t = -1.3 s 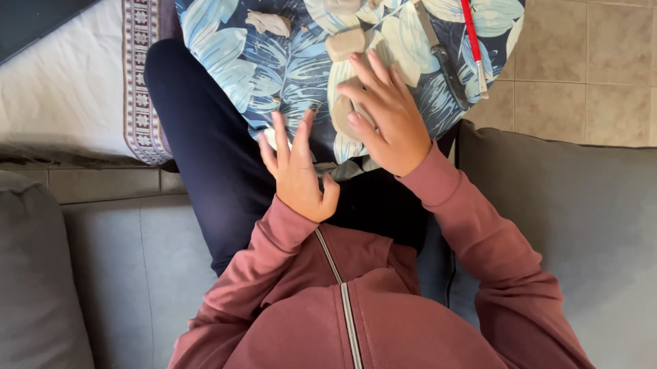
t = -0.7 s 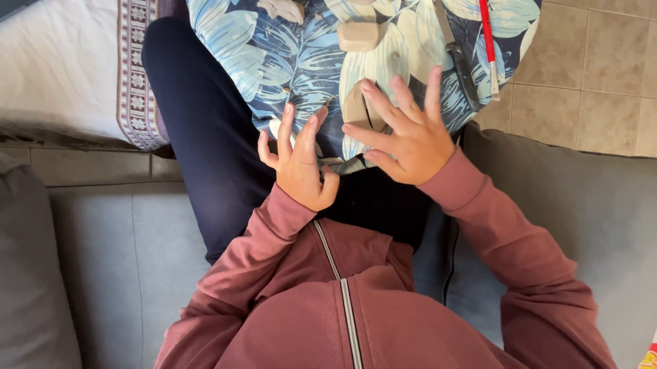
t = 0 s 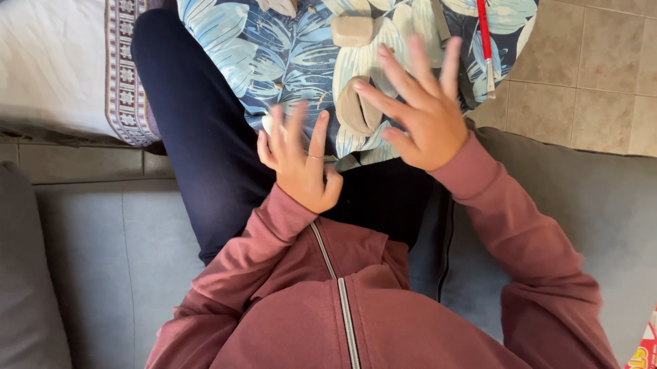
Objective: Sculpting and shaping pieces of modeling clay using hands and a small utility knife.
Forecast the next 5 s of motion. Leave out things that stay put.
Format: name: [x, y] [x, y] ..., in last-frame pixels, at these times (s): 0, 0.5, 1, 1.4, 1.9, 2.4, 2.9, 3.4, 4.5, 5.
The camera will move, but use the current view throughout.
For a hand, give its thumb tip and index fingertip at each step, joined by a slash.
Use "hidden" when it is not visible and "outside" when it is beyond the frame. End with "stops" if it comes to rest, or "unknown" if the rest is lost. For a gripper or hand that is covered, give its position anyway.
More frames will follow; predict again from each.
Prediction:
irregular clay scrap: [278, 5] [278, 5] [278, 5] [278, 5] [278, 5] [278, 5] [278, 5] hidden [285, 76] [283, 91]
left hand: [336, 167]/[325, 112] [350, 169]/[331, 110] [362, 170]/[340, 108] [370, 153]/[358, 63] [366, 142]/[337, 59] [375, 157]/[349, 82] [357, 168]/[359, 124] [322, 65]/[320, 34] [254, 59]/[279, 35] [230, 67]/[277, 47]
right hand: [375, 129]/[356, 83] [362, 154]/[337, 115] [393, 123]/[388, 73] [371, 179]/[362, 116] [374, 138]/[390, 69] [379, 144]/[364, 96] [394, 166]/[373, 138] [433, 134]/[420, 129] outside [321, 116]/[297, 91]

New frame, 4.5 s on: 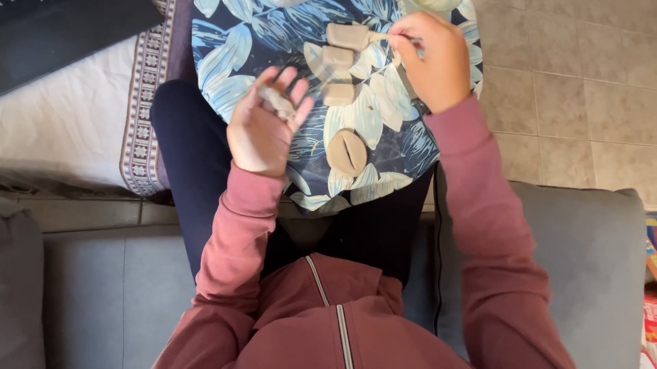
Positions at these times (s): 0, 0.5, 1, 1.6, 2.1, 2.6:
irregular clay scrap: [277, 103] [275, 116] [339, 162] [360, 178] [342, 169] [351, 193]
left hand: [252, 88]/[273, 71] [231, 96]/[272, 82] [287, 116]/[301, 87] [278, 135]/[281, 89] [280, 145]/[319, 124] [285, 144]/[320, 125]
right hand: [392, 42]/[392, 40] [306, 127]/[285, 106] [377, 157]/[381, 102] [344, 158]/[333, 124] [361, 157]/[322, 130] [348, 169]/[318, 166]

